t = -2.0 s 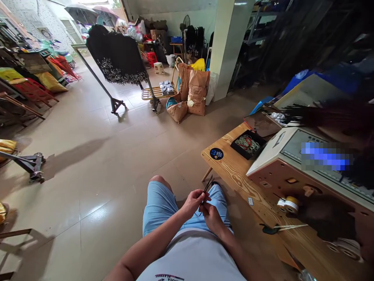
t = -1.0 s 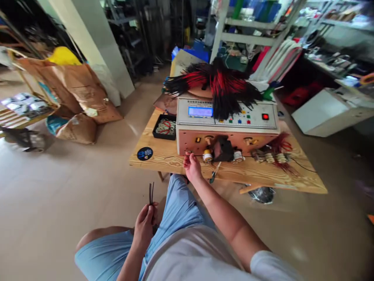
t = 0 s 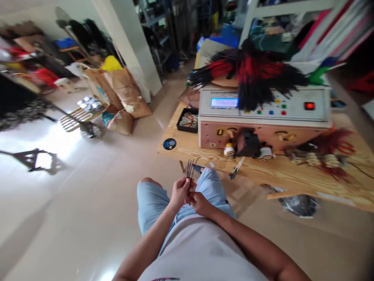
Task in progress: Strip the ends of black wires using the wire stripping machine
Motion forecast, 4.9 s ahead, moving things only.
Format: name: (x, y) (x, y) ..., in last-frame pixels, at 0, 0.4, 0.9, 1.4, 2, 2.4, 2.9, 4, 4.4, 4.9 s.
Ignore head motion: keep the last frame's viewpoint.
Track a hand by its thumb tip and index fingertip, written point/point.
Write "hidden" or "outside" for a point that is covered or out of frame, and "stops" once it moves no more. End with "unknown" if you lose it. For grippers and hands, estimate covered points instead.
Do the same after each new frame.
bundle of black wires: (189, 179) (183, 178) (173, 180) (167, 177) (174, 178) (167, 180) (170, 182) (176, 180) (172, 181) (169, 183)
black wire: hidden hidden (206, 150) (203, 162) hidden hidden hidden hidden hidden hidden
left hand: (191, 178)/(193, 181) (183, 178)/(187, 181) (175, 181)/(178, 184) (170, 178)/(173, 180) (174, 179)/(179, 184) (169, 179)/(174, 184) (172, 181)/(178, 184) (177, 181)/(182, 185) (174, 181)/(178, 186) (172, 182)/(176, 186)
right hand: (187, 198)/(187, 203) (180, 205)/(182, 206) (211, 148)/(210, 148) (195, 162)/(192, 167) (177, 199)/(180, 202) (207, 153)/(208, 151) (211, 147)/(209, 147) (177, 198)/(180, 205) (188, 179)/(190, 178) (209, 149)/(207, 149)

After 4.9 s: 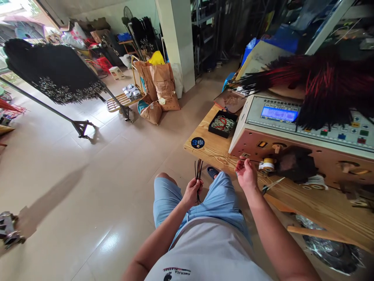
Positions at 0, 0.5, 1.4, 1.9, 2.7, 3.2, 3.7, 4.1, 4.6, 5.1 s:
bundle of black wires: (198, 180) (196, 178) (201, 179) (197, 175) (203, 173) (205, 179) (198, 177) (199, 177) (202, 174) (200, 180)
black wire: (238, 158) (229, 162) (206, 185) hidden hidden hidden hidden hidden hidden hidden
black wire: hidden hidden hidden (247, 156) (212, 178) hidden hidden hidden hidden hidden
black wire: hidden hidden hidden hidden hidden hidden (242, 157) (239, 156) (214, 176) (211, 180)
right hand: (247, 158)/(242, 157) (232, 161)/(228, 161) (205, 185)/(206, 190) (251, 153)/(247, 153) (204, 185)/(204, 192) (204, 189)/(205, 196) (248, 157)/(245, 155) (246, 155)/(240, 156) (203, 183)/(203, 190) unknown

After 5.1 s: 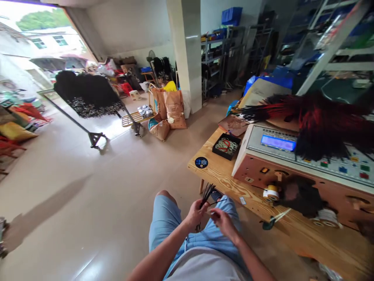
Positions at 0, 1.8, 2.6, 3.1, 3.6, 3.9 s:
bundle of black wires: (203, 202) (208, 202) (202, 193) (204, 196) (203, 196) (205, 195)
black wire: hidden hidden (238, 178) (245, 180) (238, 182) (212, 201)
left hand: (211, 203)/(210, 208) (215, 206)/(213, 208) (208, 196)/(204, 200) (209, 198)/(208, 199) (210, 198)/(207, 201) (211, 200)/(209, 204)

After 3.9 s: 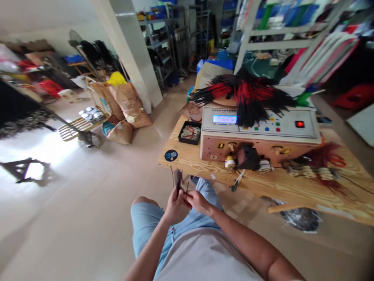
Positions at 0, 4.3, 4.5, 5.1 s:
bundle of black wires: (178, 187) (169, 194) (169, 192) (172, 191)
left hand: (183, 190)/(183, 194) (177, 195)/(176, 192) (175, 194)/(176, 191) (177, 192)/(177, 190)
right hand: (184, 192)/(185, 200) (204, 174)/(206, 170) (209, 166)/(209, 163) (207, 162)/(202, 164)

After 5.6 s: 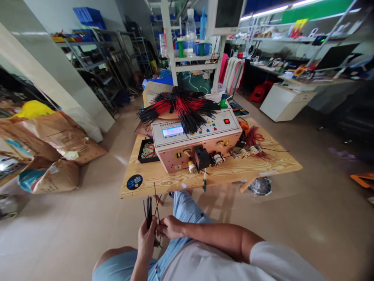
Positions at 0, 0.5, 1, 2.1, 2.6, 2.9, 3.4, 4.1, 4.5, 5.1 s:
bundle of black wires: (149, 221) (148, 225) (145, 227) (145, 228) (142, 229) (143, 229) (141, 230) (146, 225) (142, 227) (140, 229)
black wire: hidden hidden (170, 175) (155, 221) hidden hidden hidden hidden hidden hidden
black wire: hidden hidden hidden hidden hidden (167, 176) (170, 182) (157, 232) hidden hidden
left hand: (158, 217)/(156, 222) (153, 221)/(155, 225) (151, 226)/(151, 218) (150, 221)/(153, 226) (145, 223)/(151, 225) (147, 223)/(150, 229) (143, 223)/(147, 231) (154, 219)/(156, 222) (149, 221)/(152, 226) (145, 222)/(149, 231)
right hand: (155, 230)/(159, 235) (163, 210)/(167, 210) (175, 172)/(174, 171) (154, 243)/(160, 249) (168, 193)/(170, 189) (175, 171)/(174, 170) (169, 180)/(167, 183) (161, 250)/(166, 255) (165, 209)/(165, 202) (175, 173)/(173, 174)

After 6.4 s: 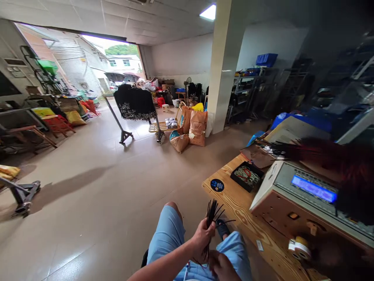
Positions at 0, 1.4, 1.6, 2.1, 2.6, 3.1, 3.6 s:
bundle of black wires: (209, 222) (218, 224) (218, 225) (214, 223) (211, 222) (211, 220) (218, 224)
black wire: hidden (225, 230) (229, 233) (229, 228) (224, 225) (220, 219) hidden
black wire: hidden hidden hidden hidden (262, 216) (248, 224) (222, 229)
left hand: (215, 221)/(214, 227) (229, 233)/(224, 232) (229, 235)/(224, 234) (224, 229)/(222, 230) (220, 225)/(218, 228) (220, 222)/(216, 227) (226, 226)/(223, 234)
right hand: (210, 256)/(210, 259) (214, 238)/(215, 248) (212, 246)/(209, 255) (254, 226)/(253, 222) (279, 221)/(271, 219) (243, 220)/(235, 221) (210, 256)/(208, 264)

